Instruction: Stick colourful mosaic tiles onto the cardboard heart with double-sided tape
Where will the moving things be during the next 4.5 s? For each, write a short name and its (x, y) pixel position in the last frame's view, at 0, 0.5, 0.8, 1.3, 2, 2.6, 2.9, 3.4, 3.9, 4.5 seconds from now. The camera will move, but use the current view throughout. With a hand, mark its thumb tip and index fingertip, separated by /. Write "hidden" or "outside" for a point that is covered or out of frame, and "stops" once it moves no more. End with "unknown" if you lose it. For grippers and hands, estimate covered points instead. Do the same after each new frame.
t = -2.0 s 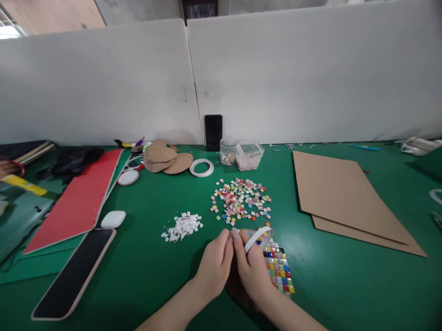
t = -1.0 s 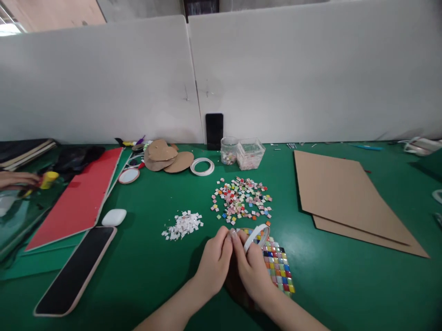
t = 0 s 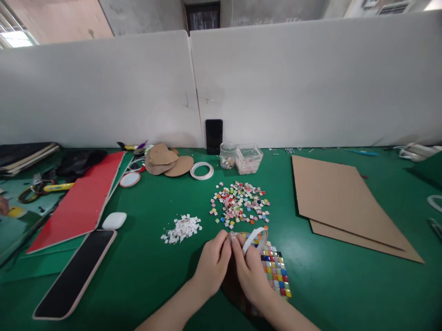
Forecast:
right hand: (230, 240)/(229, 252) (230, 241)/(228, 252) (231, 240)/(228, 251) (231, 239)/(228, 252) (231, 242)/(229, 252) (230, 243)/(225, 251) (229, 242)/(223, 245) (230, 243)/(223, 247) (235, 239)/(228, 247) (231, 242)/(225, 249)

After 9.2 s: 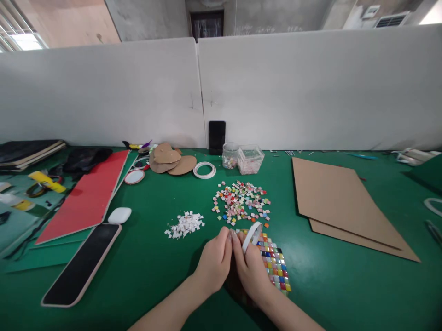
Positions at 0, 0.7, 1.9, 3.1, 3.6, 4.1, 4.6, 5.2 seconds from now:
left hand: (230, 236)/(232, 248) (231, 235)/(230, 249) (231, 232)/(230, 246) (232, 234)/(233, 248) (233, 234)/(235, 249) (236, 231)/(237, 245) (237, 235)/(239, 244) (239, 238)/(243, 240)
right hand: (232, 238)/(228, 247) (232, 238)/(227, 245) (234, 237)/(228, 246) (231, 237)/(228, 251) (233, 238)/(224, 243) (234, 236)/(225, 244) (240, 233)/(228, 241) (244, 231)/(236, 242)

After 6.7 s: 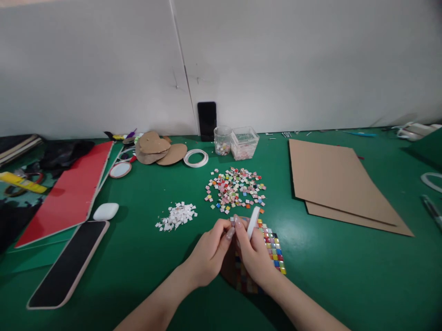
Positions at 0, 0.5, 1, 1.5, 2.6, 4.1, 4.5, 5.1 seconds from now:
left hand: (232, 231)/(237, 233) (231, 231)/(237, 233) (230, 231)/(236, 234) (230, 231)/(233, 239) (229, 230)/(233, 239) (228, 231)/(232, 239) (227, 229)/(229, 239) (230, 230)/(232, 237)

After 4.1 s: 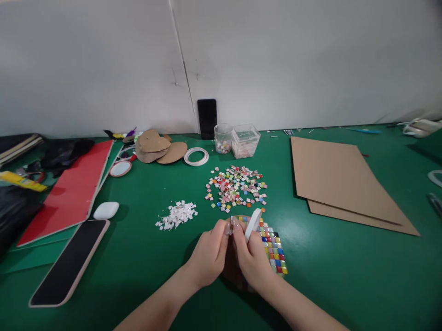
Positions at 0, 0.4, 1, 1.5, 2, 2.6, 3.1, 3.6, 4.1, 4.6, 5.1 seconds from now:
left hand: (228, 230)/(232, 239) (227, 228)/(229, 239) (230, 230)/(233, 237) (229, 231)/(230, 242) (228, 227)/(227, 242) (229, 230)/(232, 239) (228, 229)/(230, 241) (230, 230)/(233, 241) (228, 229)/(228, 244) (230, 229)/(232, 241) (225, 233)/(223, 245)
right hand: (233, 224)/(223, 232) (232, 225)/(223, 234) (233, 224)/(224, 232) (232, 229)/(224, 238) (230, 228)/(222, 236) (231, 227)/(224, 234) (232, 230)/(224, 235) (233, 228)/(228, 239) (232, 230)/(226, 238) (232, 228)/(226, 237) (229, 232)/(229, 244)

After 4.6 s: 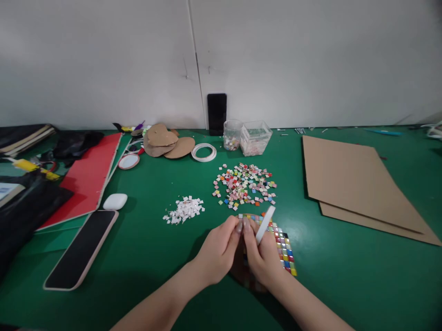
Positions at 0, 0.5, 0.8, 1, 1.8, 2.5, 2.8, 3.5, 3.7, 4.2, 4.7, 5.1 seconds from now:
white double-sided tape roll: (265, 224) (264, 227) (268, 230) (267, 229) (266, 229) (267, 226) (267, 226) (265, 228) (265, 229) (268, 234) (277, 228) (274, 228)
small mosaic tile: (242, 222) (236, 224) (236, 224) (240, 228) (242, 232) (243, 229) (242, 230) (238, 225) (236, 226) (238, 229) (252, 227) (247, 228)
left hand: (240, 227)/(241, 239) (234, 230)/(232, 242) (235, 229)/(232, 243) (238, 231)/(234, 248) (239, 236)/(237, 253) (236, 233)/(236, 251) (237, 232)/(238, 250) (235, 232)/(237, 240) (234, 231)/(236, 242) (234, 233)/(234, 245) (208, 210)/(209, 225) (235, 224)/(236, 239)
right hand: (242, 226)/(235, 235) (238, 229)/(238, 242) (238, 231)/(234, 239) (240, 232)/(238, 245) (243, 232)/(243, 249) (245, 227)/(245, 245) (245, 229)/(243, 244) (240, 229)/(237, 244) (238, 229)/(236, 246) (237, 235)/(235, 248) (249, 229)/(249, 250) (248, 231)/(246, 244)

